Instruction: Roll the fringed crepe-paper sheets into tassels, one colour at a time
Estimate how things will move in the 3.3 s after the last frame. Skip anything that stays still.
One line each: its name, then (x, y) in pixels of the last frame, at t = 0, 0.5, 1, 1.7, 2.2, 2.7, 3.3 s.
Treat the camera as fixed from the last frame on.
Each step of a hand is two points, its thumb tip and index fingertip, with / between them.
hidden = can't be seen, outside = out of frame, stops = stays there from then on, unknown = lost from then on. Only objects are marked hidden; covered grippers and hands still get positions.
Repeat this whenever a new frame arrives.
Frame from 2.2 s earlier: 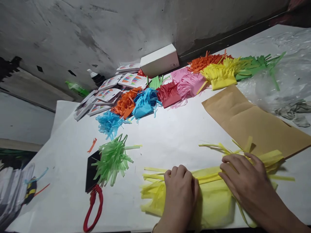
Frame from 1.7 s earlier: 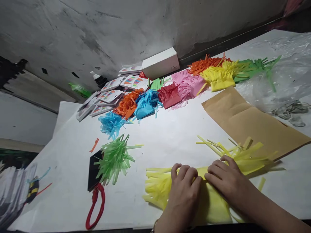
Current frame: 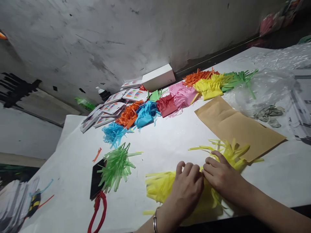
yellow fringed crepe-paper sheet: (202, 170) (224, 172) (262, 175) (293, 205) (310, 202) (302, 194) (299, 194)
yellow fringed crepe-paper sheet: (207, 202) (204, 175) (183, 157) stops
left hand: (201, 177)/(201, 185) (193, 176)/(197, 162) (217, 182)/(222, 177) (286, 194)/(276, 190) unknown

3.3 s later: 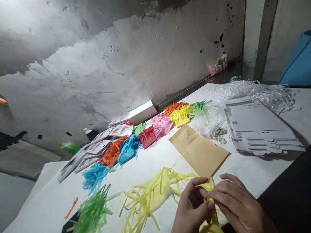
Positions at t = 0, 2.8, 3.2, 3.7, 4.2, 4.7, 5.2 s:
yellow fringed crepe-paper sheet: (211, 204) outside outside outside outside outside outside
left hand: (213, 205)/(207, 183) outside outside outside outside outside outside

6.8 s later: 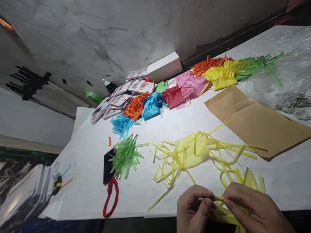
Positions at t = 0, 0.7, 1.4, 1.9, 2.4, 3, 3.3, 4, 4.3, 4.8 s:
yellow fringed crepe-paper sheet: (219, 199) (217, 204) (204, 204) (86, 183) (111, 155) stops
yellow fringed crepe-paper sheet: (192, 150) (192, 150) (192, 150) (191, 150) (189, 151) (197, 153) (194, 161) (204, 179) (200, 184) (194, 180)
left hand: (208, 201)/(211, 195) (211, 204)/(216, 208) (202, 221)/(205, 210) (96, 145)/(99, 142) (196, 178)/(191, 163) (189, 175)/(194, 167) (160, 166)/(164, 161) (200, 200)/(203, 201) (190, 200)/(196, 201) (181, 181)/(182, 190)

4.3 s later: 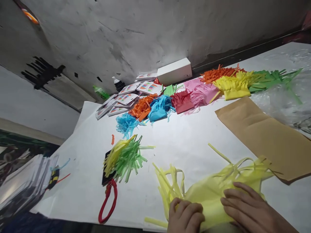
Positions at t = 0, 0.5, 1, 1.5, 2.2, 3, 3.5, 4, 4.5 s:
yellow fringed crepe-paper sheet: (210, 199) (201, 193) (201, 192) (214, 200) (207, 195) (216, 200) (214, 199) (218, 204) (220, 207)
left hand: (198, 217)/(203, 219) (187, 193)/(188, 203) (187, 194)/(186, 185) (200, 207)/(204, 209) (192, 190)/(194, 197) (196, 200)/(200, 207) (202, 199)/(206, 201) (204, 201)/(206, 208) (208, 208)/(208, 215)
right hand: (235, 214)/(227, 213) (212, 179)/(212, 185) (221, 201)/(208, 202) (240, 210)/(224, 205) (228, 202)/(214, 200) (241, 193)/(236, 200) (232, 200)/(223, 208) (242, 203)/(227, 208) (248, 209)/(230, 208)

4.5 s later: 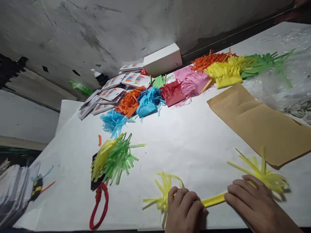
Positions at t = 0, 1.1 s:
left hand: (202, 203)/(202, 209) (210, 204)/(215, 204)
right hand: (241, 201)/(223, 200) (233, 207)/(219, 206)

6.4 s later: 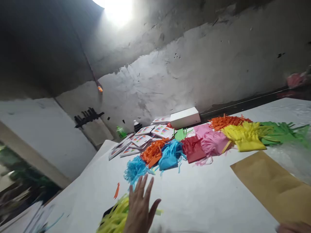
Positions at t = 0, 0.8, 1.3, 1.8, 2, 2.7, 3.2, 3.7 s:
pink fringed crepe-paper bundle: (214, 143) (214, 138) (209, 144) outside outside outside outside outside
left hand: (156, 195)/(157, 179) (220, 152)/(218, 148) (200, 143)/(201, 152) outside outside outside outside outside

